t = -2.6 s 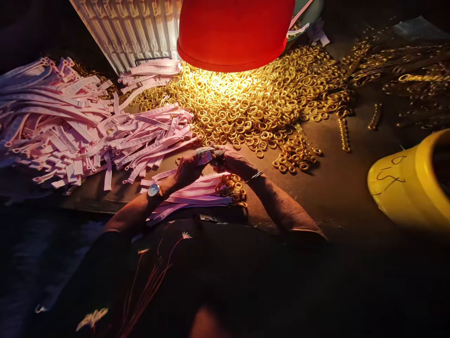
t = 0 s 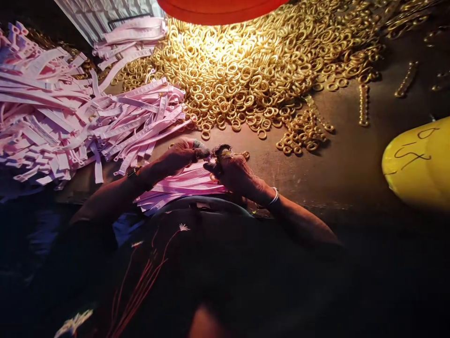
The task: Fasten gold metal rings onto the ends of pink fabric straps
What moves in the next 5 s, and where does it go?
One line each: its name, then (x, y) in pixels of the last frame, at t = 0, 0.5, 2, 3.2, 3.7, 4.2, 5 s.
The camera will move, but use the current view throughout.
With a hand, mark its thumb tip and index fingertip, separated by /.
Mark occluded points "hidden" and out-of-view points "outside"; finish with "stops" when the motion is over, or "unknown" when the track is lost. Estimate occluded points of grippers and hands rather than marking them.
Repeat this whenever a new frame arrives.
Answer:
pink fabric strap: (188, 171) (186, 186) hidden hidden hidden hidden hidden
pink fabric strap: hidden hidden (160, 124) (167, 150) (169, 147) (172, 144) (187, 141)
gold metal ring: hidden hidden hidden (172, 145) (178, 140) (185, 134) (199, 135)
left hand: (215, 151)/(204, 158) (218, 170)/(204, 173) (183, 120)/(172, 124) (182, 149)/(172, 154) unknown
right hand: (201, 167)/(213, 163) (197, 178)/(214, 174) (267, 143)/(268, 149) (207, 95)/(205, 98) (206, 68)/(199, 69) (201, 104)/(203, 107) (200, 135)/(207, 140)

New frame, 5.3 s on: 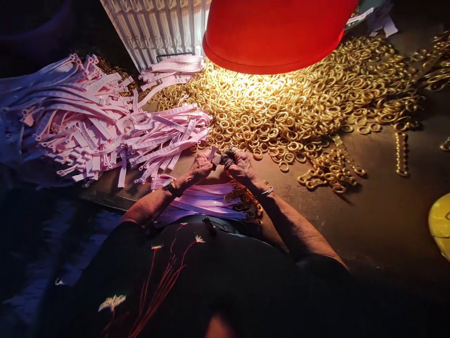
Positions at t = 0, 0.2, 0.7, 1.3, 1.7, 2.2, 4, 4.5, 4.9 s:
pink fabric strap: (207, 161) (206, 161) (199, 167) (206, 170) (208, 182) (201, 208) hidden hidden hidden
pink fabric strap: hidden hidden hidden hidden hidden hidden hidden (209, 159) (201, 173)
gold metal ring: (218, 160) (218, 159) (217, 156) (226, 162) (231, 168) (228, 195) hidden hidden hidden
gold metal ring: hidden hidden hidden hidden hidden hidden hidden (223, 151) (216, 166)
left hand: (226, 161)/(213, 165) (221, 158)/(214, 163) (220, 149)/(217, 156) (230, 164)/(219, 165) (235, 166)/(220, 171) (238, 201)/(222, 199) unknown
right hand: (223, 160)/(228, 162) (219, 158)/(225, 161) (232, 145)/(237, 149) (225, 148)/(224, 153) (221, 177)/(227, 175) (218, 201)/(229, 201) (312, 171)/(313, 174) (219, 159)/(221, 159) (228, 130)/(227, 131)

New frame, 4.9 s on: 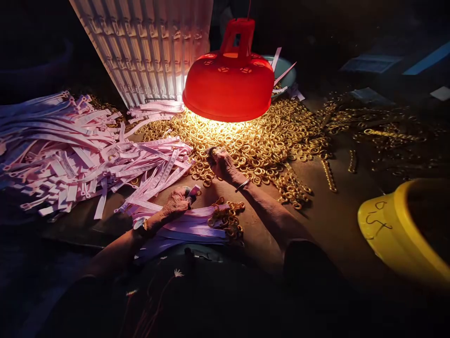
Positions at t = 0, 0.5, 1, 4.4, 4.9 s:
pink fabric strap: (184, 197) (183, 194) (182, 186) (192, 192) (191, 190)
gold metal ring: (198, 191) (196, 188) (193, 185) (212, 180) (206, 181)
left hand: (196, 199)/(193, 199) (201, 195)/(195, 190) (199, 181)/(193, 183) (213, 180)/(206, 184) (213, 179)/(203, 185)
right hand: (206, 159)/(205, 159) (211, 133)/(206, 133) (206, 137)/(211, 142) unknown

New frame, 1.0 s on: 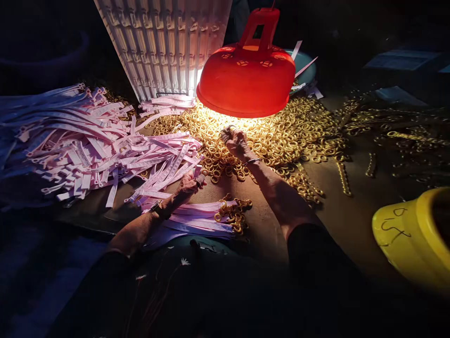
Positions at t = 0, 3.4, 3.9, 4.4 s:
pink fabric strap: (191, 180) (201, 187) (200, 185) (201, 215)
gold metal ring: (202, 180) (221, 176) (216, 177) (221, 205)
left hand: (209, 176)/(202, 178) (223, 177)/(216, 179) (223, 175)/(213, 181) (227, 205)/(216, 207)

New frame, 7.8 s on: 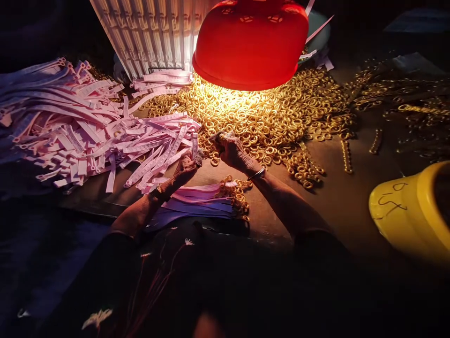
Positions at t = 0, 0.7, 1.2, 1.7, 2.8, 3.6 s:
pink fabric strap: (195, 148) (199, 154) (202, 151) (203, 154) (201, 171) (202, 205)
gold metal ring: (200, 156) (208, 161) (212, 159) (210, 159) (218, 160) (226, 191)
left hand: (206, 156)/(198, 162) (211, 161)/(202, 168) (212, 160)/(202, 165) (211, 152)/(208, 158) (223, 156)/(210, 162) (230, 191)/(216, 192)
right hand: (214, 146)/(213, 147) (212, 153)/(214, 150) (210, 156)/(217, 162) (219, 147)/(218, 152) (215, 150)/(218, 158) (216, 196)/(224, 192)

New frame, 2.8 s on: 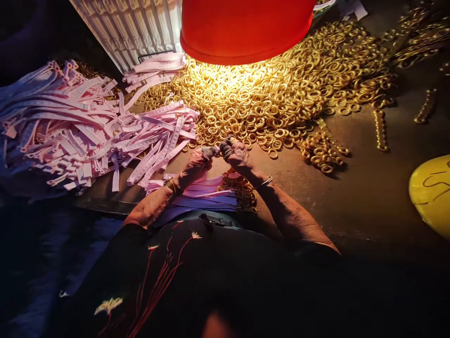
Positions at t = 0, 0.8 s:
pink fabric strap: (201, 163) (202, 200)
gold metal ring: (218, 150) (227, 184)
left hand: (223, 146)/(209, 153) (231, 184)/(216, 186)
right hand: (213, 140)/(218, 148) (216, 190)/(226, 185)

